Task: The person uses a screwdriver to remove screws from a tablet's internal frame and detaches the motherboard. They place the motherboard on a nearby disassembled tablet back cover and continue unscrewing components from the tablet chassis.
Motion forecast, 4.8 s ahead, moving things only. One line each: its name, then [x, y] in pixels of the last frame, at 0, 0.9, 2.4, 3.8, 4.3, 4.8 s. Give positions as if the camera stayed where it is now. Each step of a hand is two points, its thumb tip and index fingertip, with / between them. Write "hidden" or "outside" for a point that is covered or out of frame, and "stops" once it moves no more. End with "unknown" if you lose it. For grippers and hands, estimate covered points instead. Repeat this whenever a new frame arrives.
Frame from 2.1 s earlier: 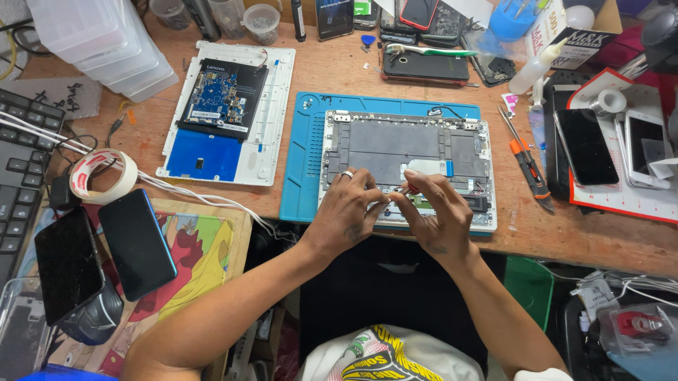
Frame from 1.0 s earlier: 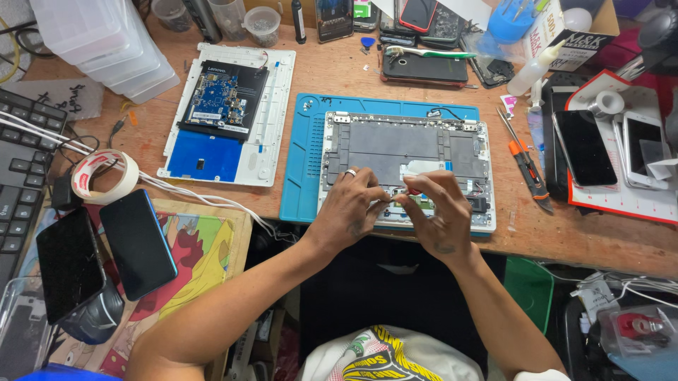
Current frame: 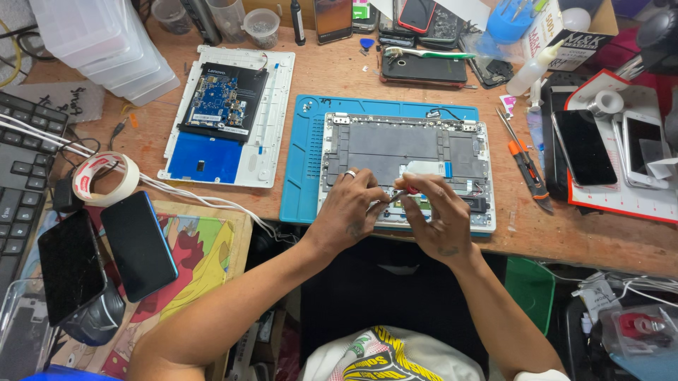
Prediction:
silver precision screwdriver with red cap: [400, 194] [405, 195] [404, 191] [474, 173] stops
left hand: [386, 207]/[386, 203] [385, 208]/[386, 202] [382, 204]/[386, 198] [341, 102]/[343, 99] [337, 108]/[342, 105] [334, 106]/[340, 103]
right hand: [402, 200]/[406, 177] [397, 202]/[406, 179] [407, 195]/[420, 167] [478, 175]/[507, 150] [476, 176]/[502, 152] [474, 177]/[498, 154]

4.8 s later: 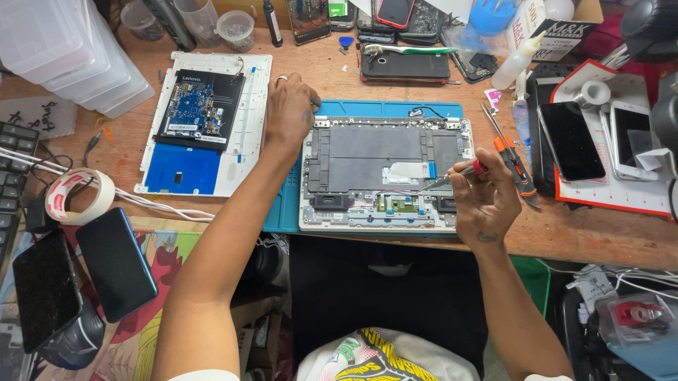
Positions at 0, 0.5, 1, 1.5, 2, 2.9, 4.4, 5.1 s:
silver precision screwdriver with red cap: [449, 178] [452, 177] [460, 180] [468, 195] [452, 202] stops
left hand: [312, 107]/[318, 104] [313, 107]/[319, 106] [327, 108]/[333, 106] [406, 204]/[403, 195] [408, 224]/[403, 215] stops
right hand: [453, 178]/[476, 154] [454, 179]/[477, 154] [461, 181]/[488, 154] [469, 196]/[493, 171] [455, 201]/[475, 179] [449, 202]/[468, 179] [441, 207]/[453, 182] [439, 212]/[455, 189]

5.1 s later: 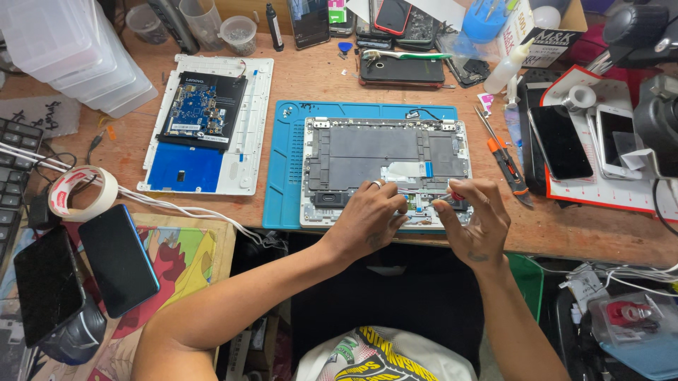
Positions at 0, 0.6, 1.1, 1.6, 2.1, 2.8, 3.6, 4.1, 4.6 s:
silver precision screwdriver with red cap: [445, 199] [445, 200] [447, 198] [445, 198] [442, 199] [441, 196] [453, 193] [466, 188] [463, 187]
left hand: [405, 217]/[399, 211] [405, 217]/[399, 212] [406, 216]/[398, 212] [406, 217]/[398, 213] [408, 216]/[398, 211] [419, 215]/[417, 202] [422, 210]/[417, 202] [328, 114]/[333, 112] [304, 106]/[311, 101]
right hand: [435, 206]/[451, 184] [436, 205]/[452, 185] [437, 206]/[452, 183] [439, 204]/[452, 181] [440, 203]/[455, 176] [440, 200]/[456, 175] [458, 195]/[482, 170] [467, 191]/[495, 167] [465, 190]/[493, 164]

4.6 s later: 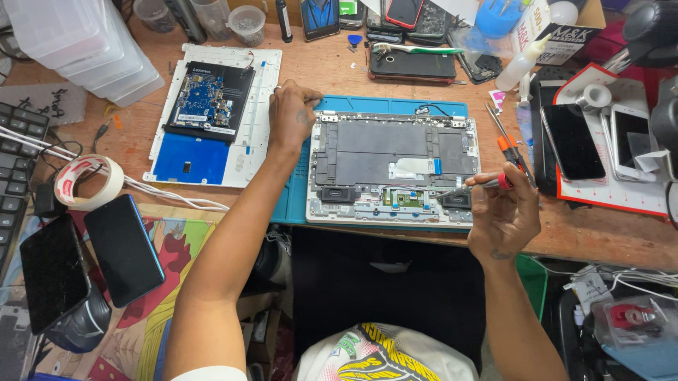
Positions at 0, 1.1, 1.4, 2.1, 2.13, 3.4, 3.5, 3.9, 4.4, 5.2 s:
silver precision screwdriver with red cap: [475, 187] [454, 185] [449, 183] [447, 183] [447, 183] [455, 185] [461, 180] [460, 183] [461, 182] [493, 177]
left hand: [313, 101]/[320, 95] [405, 182]/[404, 176] [404, 185]/[406, 181] [391, 164]/[396, 162] [391, 164]/[396, 162] [400, 184]/[414, 169] [400, 184]/[416, 171] [401, 181]/[416, 171] [406, 180]/[419, 172] [420, 175]/[419, 175]
right hand: [476, 191]/[506, 164] [460, 183]/[479, 160] [450, 181]/[469, 160] [441, 186]/[454, 167] [442, 186]/[454, 166] [449, 188]/[474, 171] [456, 180]/[478, 166] [456, 184]/[478, 167] [465, 185]/[486, 163] [497, 181]/[531, 166]

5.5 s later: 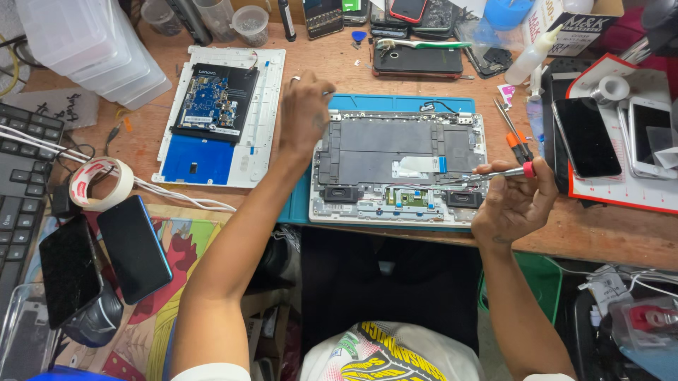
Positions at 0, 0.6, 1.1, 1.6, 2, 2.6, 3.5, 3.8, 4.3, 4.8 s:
silver precision screwdriver with red cap: [497, 175] [496, 174] [476, 200] [449, 199] [438, 196] [435, 195] [428, 194] stops
left hand: [330, 94]/[335, 91] [316, 95]/[331, 85] [406, 184]/[411, 182] [384, 204]/[388, 203] [378, 195]/[383, 193] [372, 199]/[380, 190] [380, 203]/[390, 195] [395, 210]/[405, 205] [406, 207]/[406, 205] [406, 210]/[406, 205]
right hand: [499, 177]/[535, 161] [497, 179]/[533, 158] [475, 203]/[505, 186] [447, 205]/[472, 187] [433, 202]/[450, 186] [430, 201]/[448, 185] [418, 210]/[439, 186] [424, 205]/[437, 186] [422, 205]/[443, 189] [431, 199]/[442, 180]

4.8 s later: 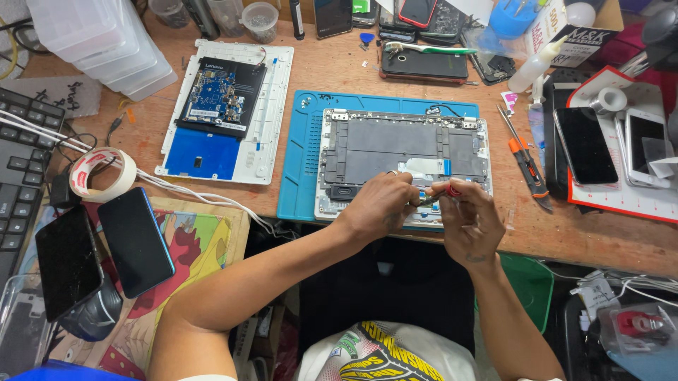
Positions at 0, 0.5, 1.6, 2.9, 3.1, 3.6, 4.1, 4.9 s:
silver precision screwdriver with red cap: [434, 197] [437, 199] [451, 196] [498, 187] [505, 188] [508, 197] [494, 193] [460, 216]
left hand: [414, 212]/[413, 207] [415, 212]/[413, 210] [418, 207]/[409, 207] [289, 108]/[292, 106] [297, 100]/[301, 100] [399, 200]/[391, 196] [395, 217]/[389, 206] [395, 221]/[386, 209]
right hand: [440, 201]/[453, 182] [431, 209]/[454, 188] [456, 198]/[476, 180] [510, 188]/[535, 176] [516, 189]/[540, 177] [515, 196]/[540, 180] [495, 194]/[497, 167] [443, 227]/[451, 204]

